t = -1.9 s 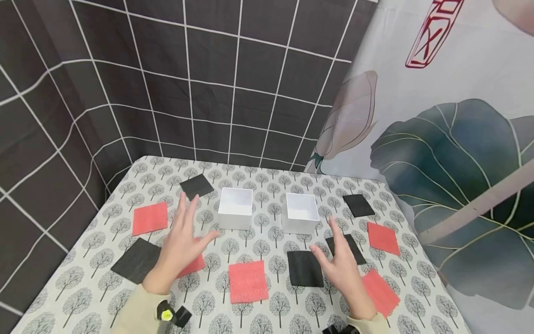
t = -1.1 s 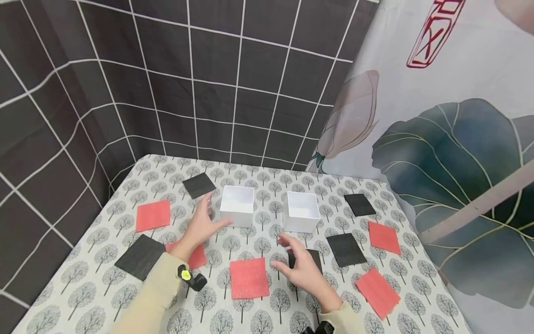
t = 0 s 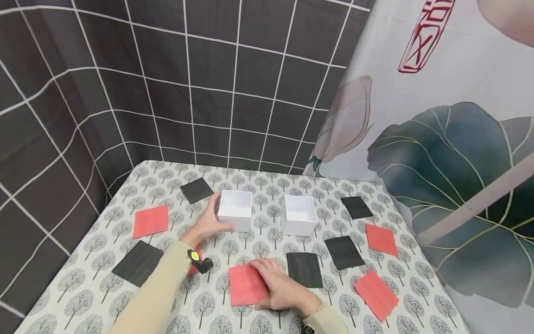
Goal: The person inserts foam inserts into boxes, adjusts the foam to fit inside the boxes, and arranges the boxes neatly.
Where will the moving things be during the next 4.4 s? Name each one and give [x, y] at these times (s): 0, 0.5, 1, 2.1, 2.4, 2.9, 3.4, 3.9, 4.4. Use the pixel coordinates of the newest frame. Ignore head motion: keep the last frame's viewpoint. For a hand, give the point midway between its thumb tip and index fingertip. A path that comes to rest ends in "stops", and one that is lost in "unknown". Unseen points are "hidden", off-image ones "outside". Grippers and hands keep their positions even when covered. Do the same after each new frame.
red foam square: [248, 284] [249, 283] [255, 272] [258, 227] [253, 219] [249, 211] [243, 206] [239, 199] [235, 198]
right hand: [254, 285] [257, 282] [263, 272] [266, 229] [261, 221] [256, 213] [252, 207] [246, 200] [243, 199]

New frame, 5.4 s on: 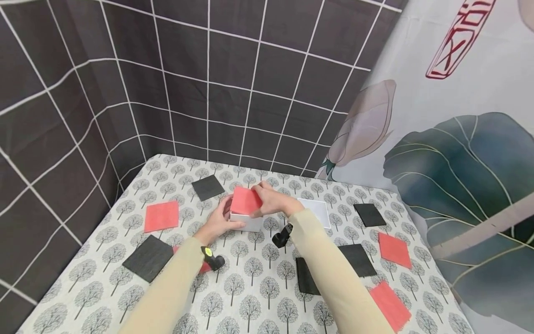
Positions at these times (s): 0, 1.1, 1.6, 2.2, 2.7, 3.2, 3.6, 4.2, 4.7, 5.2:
red foam square: [246, 201] [245, 202] [243, 203] [238, 203] [237, 203] [235, 204] [237, 205] [246, 208] stops
right hand: [254, 203] [252, 204] [246, 201] [236, 203] [237, 208] [238, 211] [238, 207] [245, 199] [252, 200] [260, 207]

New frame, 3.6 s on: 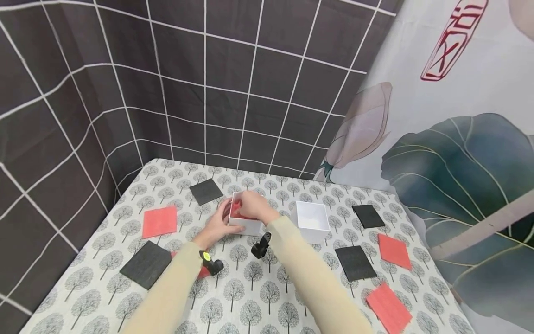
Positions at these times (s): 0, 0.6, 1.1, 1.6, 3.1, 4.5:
right hand: [237, 210] [244, 202] [251, 203] [259, 209] [295, 233] [330, 250]

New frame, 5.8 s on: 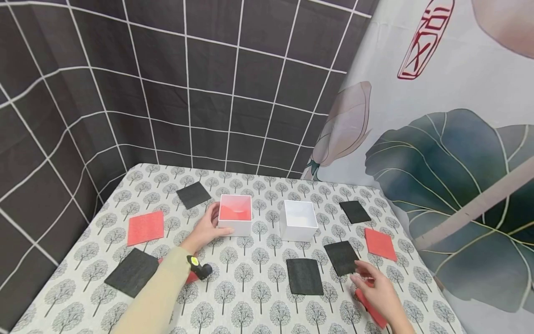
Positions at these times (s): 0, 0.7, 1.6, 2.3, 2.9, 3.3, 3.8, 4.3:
red foam square: [373, 310] [372, 295] [374, 296] [375, 291] [366, 284] [358, 279] [344, 274] [332, 270]
right hand: [357, 270] [379, 286] [379, 298] [378, 294] [371, 288] [363, 282] [346, 277] [334, 272]

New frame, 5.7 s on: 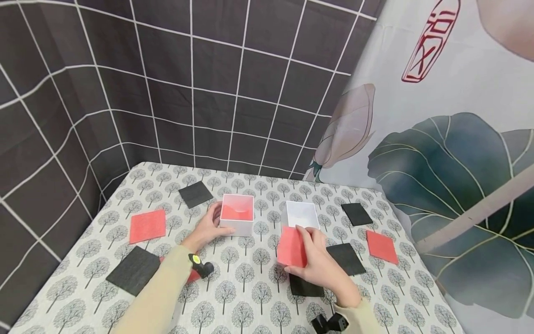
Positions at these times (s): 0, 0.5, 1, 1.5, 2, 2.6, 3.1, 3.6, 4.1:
red foam square: [292, 247] [285, 241] [276, 234] [271, 229] [260, 222] [253, 215] [247, 209] [239, 205] [235, 203]
right hand: [295, 248] [286, 242] [278, 234] [272, 229] [263, 223] [255, 216] [249, 209] [243, 205] [239, 203]

